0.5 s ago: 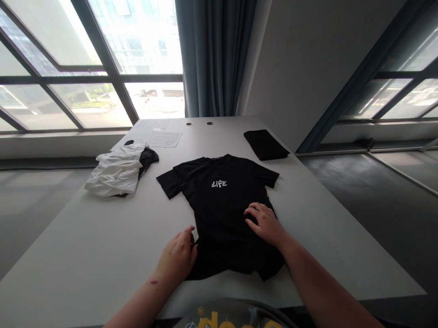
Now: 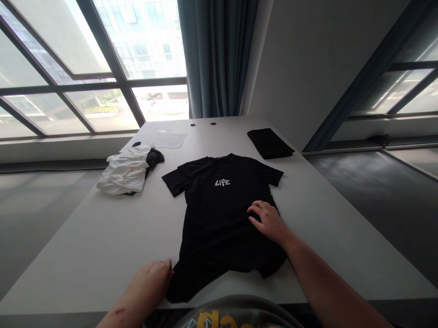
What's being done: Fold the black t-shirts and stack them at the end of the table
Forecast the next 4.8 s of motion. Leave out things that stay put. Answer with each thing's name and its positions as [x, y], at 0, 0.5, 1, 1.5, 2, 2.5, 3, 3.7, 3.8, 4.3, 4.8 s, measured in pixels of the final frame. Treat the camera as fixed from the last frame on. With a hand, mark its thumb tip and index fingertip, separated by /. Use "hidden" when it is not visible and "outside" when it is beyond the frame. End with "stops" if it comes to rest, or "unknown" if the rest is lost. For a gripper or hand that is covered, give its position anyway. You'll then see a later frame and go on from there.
left hand: [169, 268]/[167, 274] [172, 275]/[171, 279] [161, 281]/[163, 288] [190, 198]/[188, 196] [198, 171]/[189, 166] [197, 166]/[191, 161] [185, 168]/[180, 163] [172, 173]/[166, 168] [170, 174]/[164, 169] [166, 180]/[163, 171] [169, 178]/[168, 172]
right hand: [251, 217]/[248, 213] [251, 216]/[248, 213] [251, 215]/[248, 213] [254, 210]/[249, 206] [250, 212]/[246, 199] [218, 175]/[219, 166] [216, 163]/[218, 157] [214, 161]/[216, 155] unknown

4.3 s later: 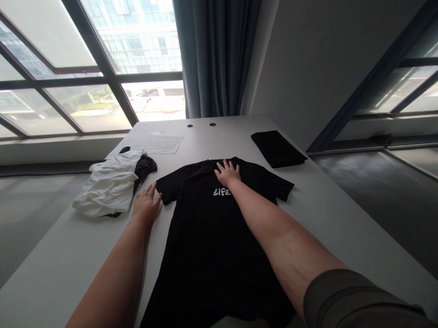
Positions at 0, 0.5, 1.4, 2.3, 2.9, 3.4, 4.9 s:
left hand: [159, 194]/[154, 183] [163, 192]/[161, 183] [163, 191]/[159, 183] [162, 192]/[159, 184] [170, 195]/[170, 189] [172, 190]/[174, 186] [273, 207]/[275, 196]
right hand: [215, 169]/[218, 163] [240, 171]/[243, 164] [279, 193]/[278, 185] [283, 200]/[279, 196] [288, 201]/[282, 198] [288, 192]/[289, 186] [293, 180]/[295, 178]

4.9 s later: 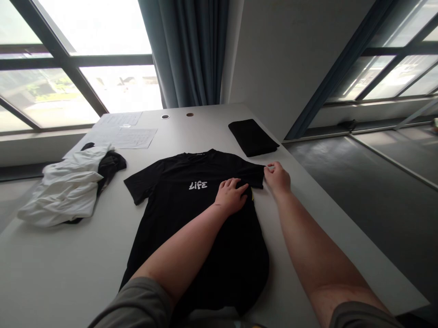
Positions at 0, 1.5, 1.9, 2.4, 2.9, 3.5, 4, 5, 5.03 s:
left hand: [246, 196]/[248, 185] [251, 200]/[254, 192] [256, 206]/[256, 193] [255, 212]/[259, 202] [221, 170]/[223, 171] [228, 182]/[225, 172] [236, 191]/[234, 177] [243, 196]/[246, 192] [243, 196]/[246, 192]
right hand: [266, 168]/[267, 166] [260, 171]/[264, 169] [262, 156]/[263, 154] [244, 153]/[244, 148] [234, 170]/[230, 161] [252, 190]/[249, 191] [247, 188]/[244, 189] [238, 164]/[233, 159] [237, 164]/[233, 158]

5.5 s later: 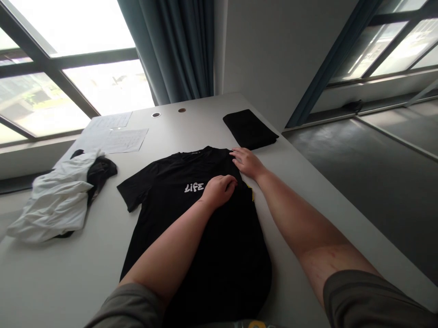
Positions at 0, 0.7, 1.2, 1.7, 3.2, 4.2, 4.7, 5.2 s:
left hand: [234, 183]/[238, 185] [240, 192]/[243, 192] [224, 177]/[219, 167] [173, 166]/[171, 158] [190, 157]/[188, 150] [182, 160]/[180, 151] [174, 159]/[168, 149] [141, 170]/[142, 162]
right hand: [233, 160]/[227, 154] [226, 157]/[223, 152] [226, 164]/[223, 154] [221, 168]/[220, 158] [200, 155]/[202, 147] unknown

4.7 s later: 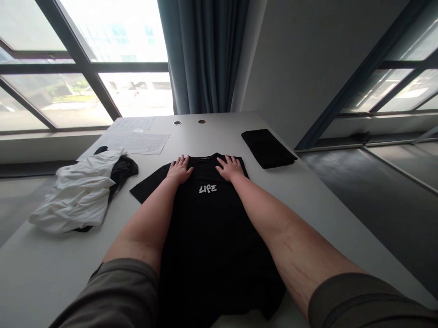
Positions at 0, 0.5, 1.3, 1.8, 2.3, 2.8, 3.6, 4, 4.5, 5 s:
black t-shirt with white LIFE print: [209, 220] [208, 221] [205, 223] [208, 229] [211, 243] [210, 254] [212, 262] [212, 259] [213, 259] [211, 264]
left hand: [193, 167]/[188, 156] [160, 173]/[161, 165] [159, 219]/[164, 211] [173, 238]/[180, 224] [153, 317]/[157, 293] outside outside outside/[158, 321] outside/[157, 318] [172, 304]/[179, 281]

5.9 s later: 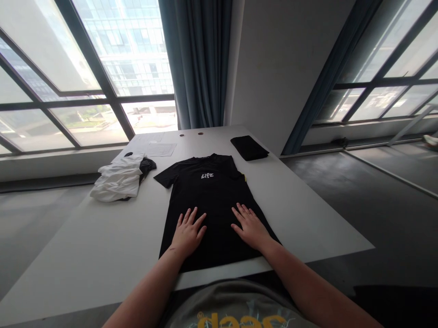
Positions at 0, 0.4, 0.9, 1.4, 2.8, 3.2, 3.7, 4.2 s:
left hand: [204, 227]/[206, 214] [202, 233]/[204, 218] [199, 236]/[202, 221] [160, 183]/[160, 180] [165, 171]/[161, 163] [181, 180]/[184, 169] [173, 193]/[170, 182] [172, 189]/[173, 186]
right hand: [232, 224]/[232, 208] [233, 235]/[228, 218] [235, 243]/[226, 226] [202, 225]/[196, 219] [174, 193]/[170, 190] [191, 170]/[186, 169] [180, 180]/[179, 175] [188, 175]/[187, 173]

